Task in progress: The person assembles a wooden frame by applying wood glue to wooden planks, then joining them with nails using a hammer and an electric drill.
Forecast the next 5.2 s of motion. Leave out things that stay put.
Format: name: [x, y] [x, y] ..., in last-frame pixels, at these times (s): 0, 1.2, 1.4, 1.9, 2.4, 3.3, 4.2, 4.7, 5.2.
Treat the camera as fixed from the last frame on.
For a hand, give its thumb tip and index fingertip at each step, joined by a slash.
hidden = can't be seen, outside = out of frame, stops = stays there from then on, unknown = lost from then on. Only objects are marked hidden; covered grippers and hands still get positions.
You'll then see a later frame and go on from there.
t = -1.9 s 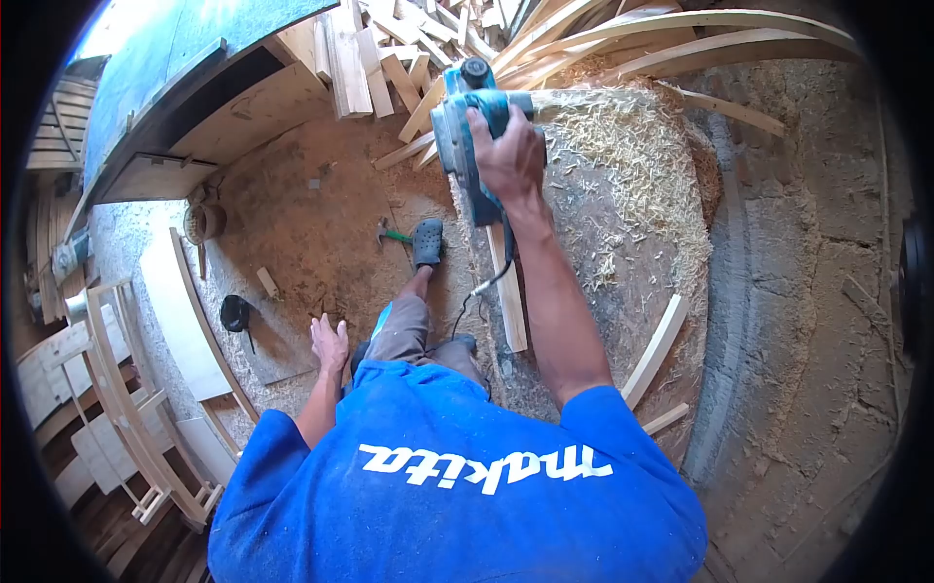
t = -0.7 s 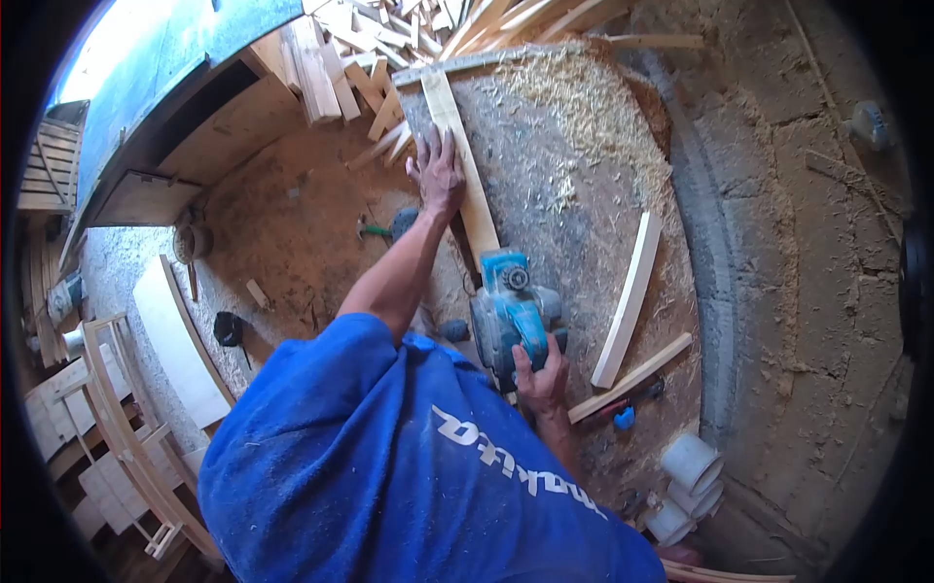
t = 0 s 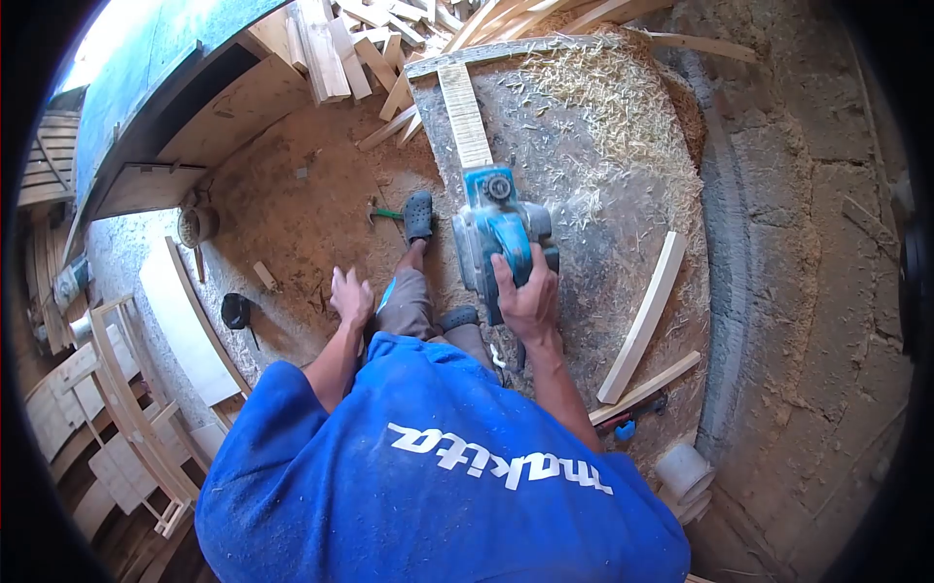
teal electric planer: [499, 240] [475, 147] [508, 260] [513, 288] [475, 135] [517, 255] [523, 361] [499, 253] [437, 80]
short wooden plank: [471, 146] [471, 146] [471, 146] [471, 146] [471, 146] [471, 146] [477, 224] [446, 164] [446, 164]
left hand: [365, 284]/[351, 270] [345, 295]/[329, 286] [360, 293]/[343, 282] [370, 287]/[354, 273] [347, 290]/[330, 282] [421, 151]/[405, 135] [462, 147]/[456, 118] [401, 161]/[385, 136] [345, 306]/[327, 291]
right hand: [496, 255]/[512, 255] [470, 145]/[483, 142] [505, 280]/[520, 270] [509, 306]/[524, 304] [467, 126]/[486, 131] [527, 275]/[535, 269] [519, 395]/[534, 383] [495, 273]/[513, 272] [431, 52]/[454, 63]

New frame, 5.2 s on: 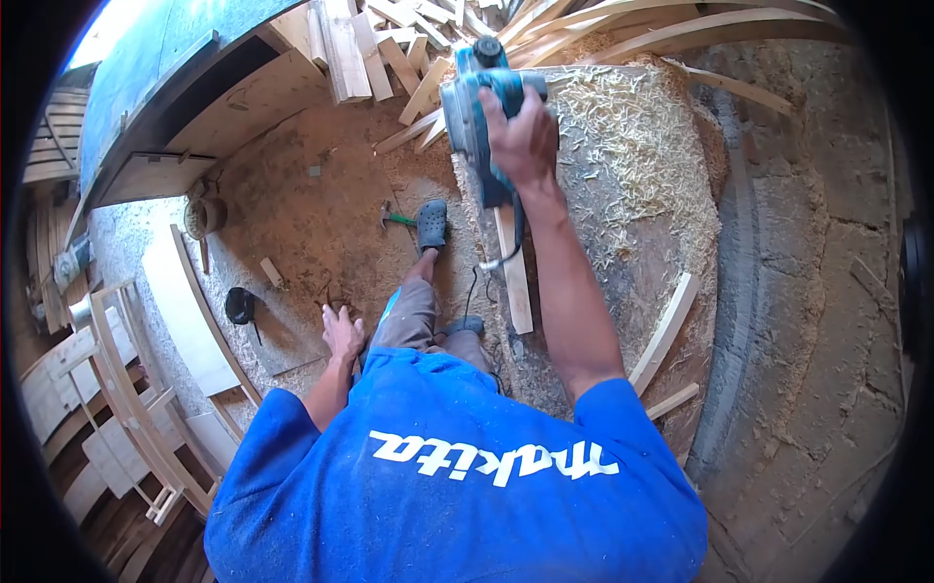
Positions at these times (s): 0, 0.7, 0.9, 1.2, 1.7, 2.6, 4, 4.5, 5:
teal electric planer: [486, 117] [530, 295] [535, 365] [531, 310] [491, 121] [587, 429] [565, 471] [516, 491] [521, 468]
short wooden plank: [509, 255] [509, 255] [509, 255] [509, 255] [509, 255] [591, 330] [810, 314] [714, 396] [731, 399]
left hand: [360, 321]/[342, 304] [382, 291]/[364, 274] unknown
right hand: [484, 88]/[504, 98] [531, 338]/[544, 327] [532, 416]/[548, 404] [531, 355]/[546, 347] [485, 99]/[505, 103] [592, 477]/[597, 468] [581, 504]/[574, 502] [534, 524]/[519, 519] [537, 497]/[531, 502]

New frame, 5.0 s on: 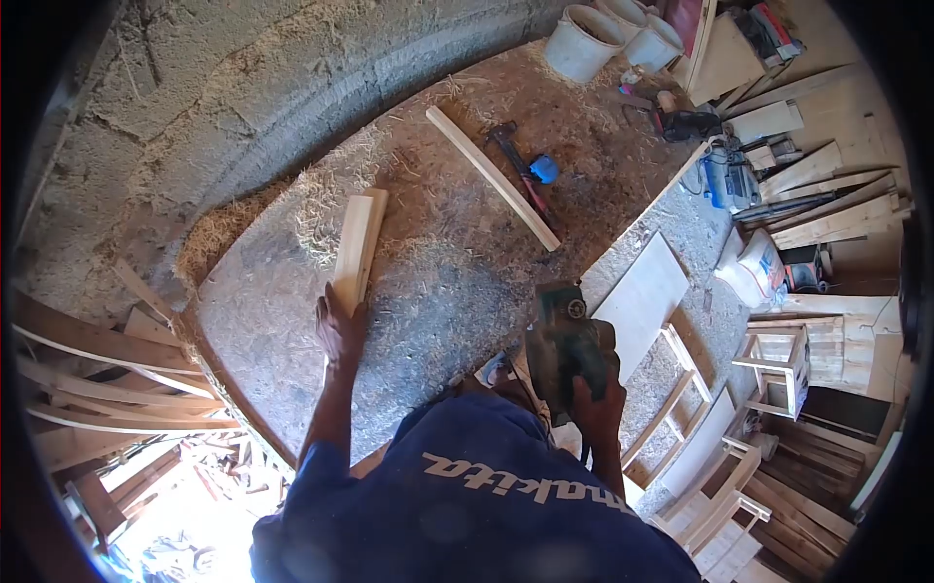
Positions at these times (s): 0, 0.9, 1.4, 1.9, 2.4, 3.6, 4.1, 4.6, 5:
teal electric planer: [569, 347] [486, 272] [485, 263] [493, 282] stops
short wooden plank: [350, 270] [377, 279] [388, 286] [374, 270] [469, 266] [402, 256] [379, 272] [737, 293] [717, 482]
short wooden plank: [369, 255] [376, 274] [374, 282] [363, 258] hidden [387, 255] [364, 263] [711, 274] [699, 478]
claw hammer with red and black handle: [522, 172] [522, 172] [522, 172] [522, 172] hidden [525, 171] [572, 229] [693, 396] [710, 487]
left hand: [360, 307]/[326, 282] [382, 274]/[338, 248] [378, 272]/[335, 245] [373, 242]/[327, 217] [449, 245]/[418, 223] [410, 291]/[364, 268] [387, 275]/[337, 263] [710, 317]/[699, 274] [706, 486]/[719, 470]
right hand: [577, 376]/[591, 364] [482, 286]/[499, 272] [484, 284]/[503, 265] [587, 379]/[606, 362] [568, 468]/[569, 468] [544, 195]/[544, 190] [600, 285]/[595, 284] [683, 410]/[679, 411] [717, 484]/[704, 476]

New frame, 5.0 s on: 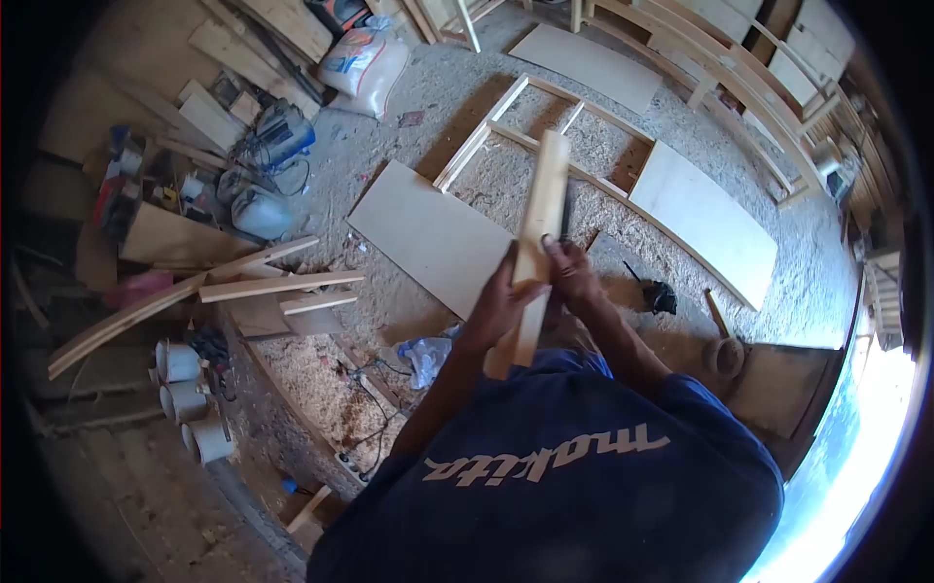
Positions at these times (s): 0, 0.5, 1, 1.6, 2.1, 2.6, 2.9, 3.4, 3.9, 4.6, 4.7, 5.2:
short wooden plank: [537, 248] [625, 180] [624, 90] [600, 78] [608, 115] [579, 179] [564, 196] [563, 197] [567, 201] [557, 168] [548, 161] [522, 144]
short wooden plank: [546, 259] [628, 166] [617, 70] [595, 59] [595, 91] [564, 158] [553, 180] [552, 185] [562, 183] stops
wooden plank with a knot: hidden hidden hidden hidden hidden [468, 155] [468, 155] [473, 153] [477, 154] [502, 183] [505, 186] [506, 192]
claw hammer with red and black handle: [565, 226] [644, 140] [623, 61] [597, 57] [611, 94] [582, 170] [568, 195] [567, 199] [595, 205] stops
left hand: [540, 284]/[515, 240] [595, 167]/[579, 164] [473, 229]/[465, 244] [521, 235]/[516, 254] [452, 149]/[448, 159] [444, 168]/[440, 171] [474, 162]/[468, 152] [472, 154]/[470, 150] [473, 160]/[469, 152] [501, 174]/[495, 174] [503, 176]/[498, 175] [505, 183]/[502, 185]
right hand: [544, 241]/[537, 256] [628, 149]/[622, 156] [610, 76]/[623, 81] [594, 73]/[607, 70] [599, 109]/[614, 105] [574, 177]/[587, 169] [566, 200]/[572, 192] [567, 203]/[571, 196] [594, 207]/[597, 201] [562, 179]/[565, 166] [558, 172]/[556, 159] [527, 148]/[526, 140]

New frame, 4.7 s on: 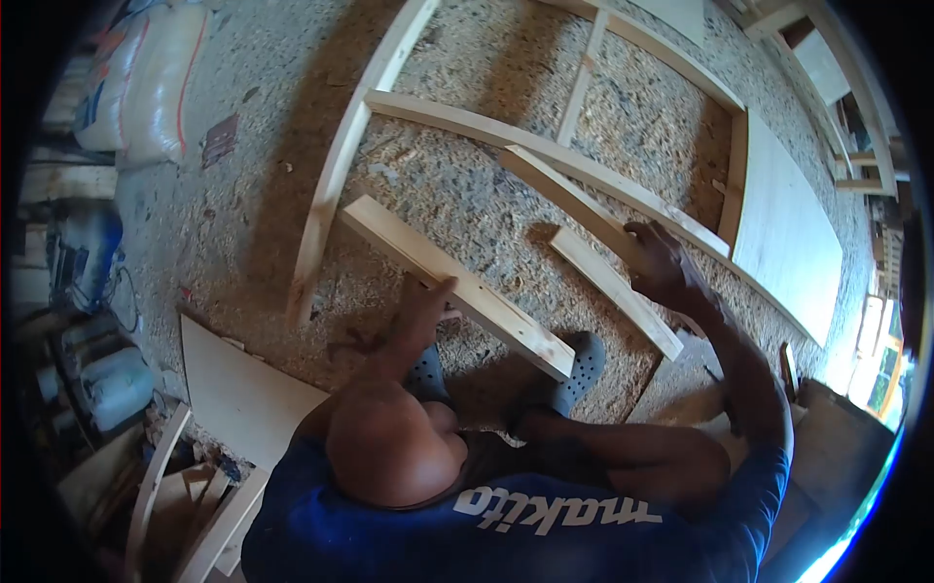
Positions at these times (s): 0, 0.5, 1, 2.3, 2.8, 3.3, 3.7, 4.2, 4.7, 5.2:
short wooden plank: [584, 208] [481, 145] [455, 132] [470, 141] [477, 140] [476, 142] [477, 142] [473, 140] [483, 142] [483, 142]
wooden plank with a knot: [460, 287] [463, 291] [463, 290] [463, 290] [463, 290] [463, 290] [479, 300] [565, 284] [563, 281] [501, 197]
left hand: [455, 280]/[434, 265] [461, 286]/[451, 285] [445, 148]/[446, 152] [432, 107]/[436, 112] [505, 140]/[479, 115] [548, 180]/[539, 131] [543, 182]/[553, 132] [535, 173]/[559, 137] [573, 198]/[568, 168] [531, 99]/[542, 113]
right hand: [636, 269]/[630, 227] [507, 170]/[500, 144] [482, 145]/[474, 120] [564, 165]/[559, 169] [565, 160]/[559, 165] [550, 200]/[579, 201] [487, 313]/[495, 286] [583, 329]/[599, 311] [582, 299]/[568, 289] [623, 405]/[624, 394]

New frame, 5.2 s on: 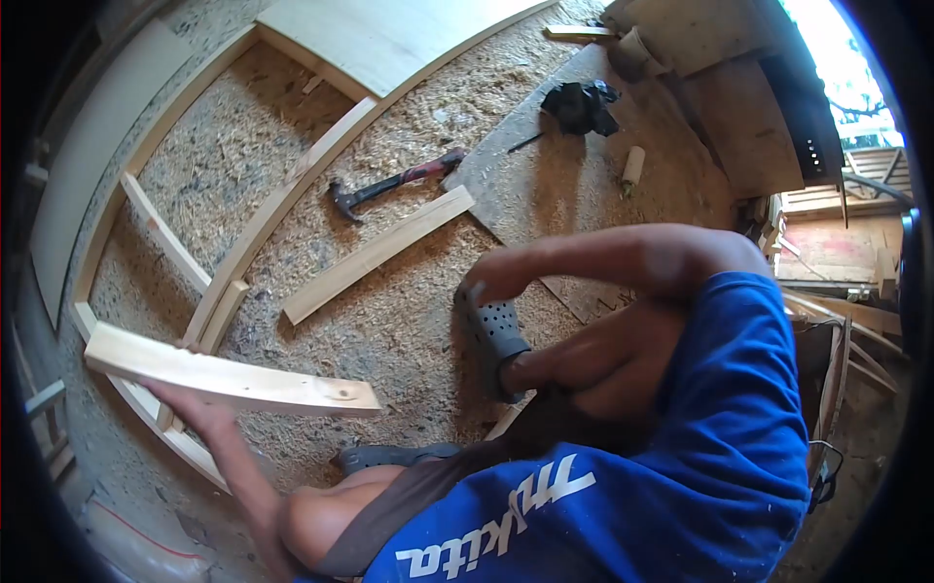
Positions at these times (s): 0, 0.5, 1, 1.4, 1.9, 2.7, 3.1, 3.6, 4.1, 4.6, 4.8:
wooden plank with a knot: [233, 380] [227, 383] [271, 367] [319, 300] [373, 291] [376, 293] [338, 327] [369, 335] [408, 251] [511, 161] [522, 180]
white glue bottle: [632, 168] [632, 168] [630, 165] [594, 105] outside [382, 18] [517, 173] [585, 240] [585, 240] hidden hidden
left hand: [143, 379]/[162, 344] [167, 382]/[162, 337] [198, 285]/[191, 266] [350, 255]/[314, 226] [424, 275]/[355, 234] [433, 301]/[348, 235] [302, 272]/[285, 277] [311, 252]/[312, 279] [312, 268]/[295, 268] [203, 373]/[220, 368] [194, 382]/[211, 379]
right hand: [479, 304]/[473, 291] [620, 181]/[633, 180] [628, 176]/[620, 177] [600, 112]/[571, 102] outside outside/[342, 11] [519, 160]/[515, 167] [494, 234]/[491, 208] [392, 284]/[380, 233] [489, 166]/[503, 120] [496, 182]/[513, 141]

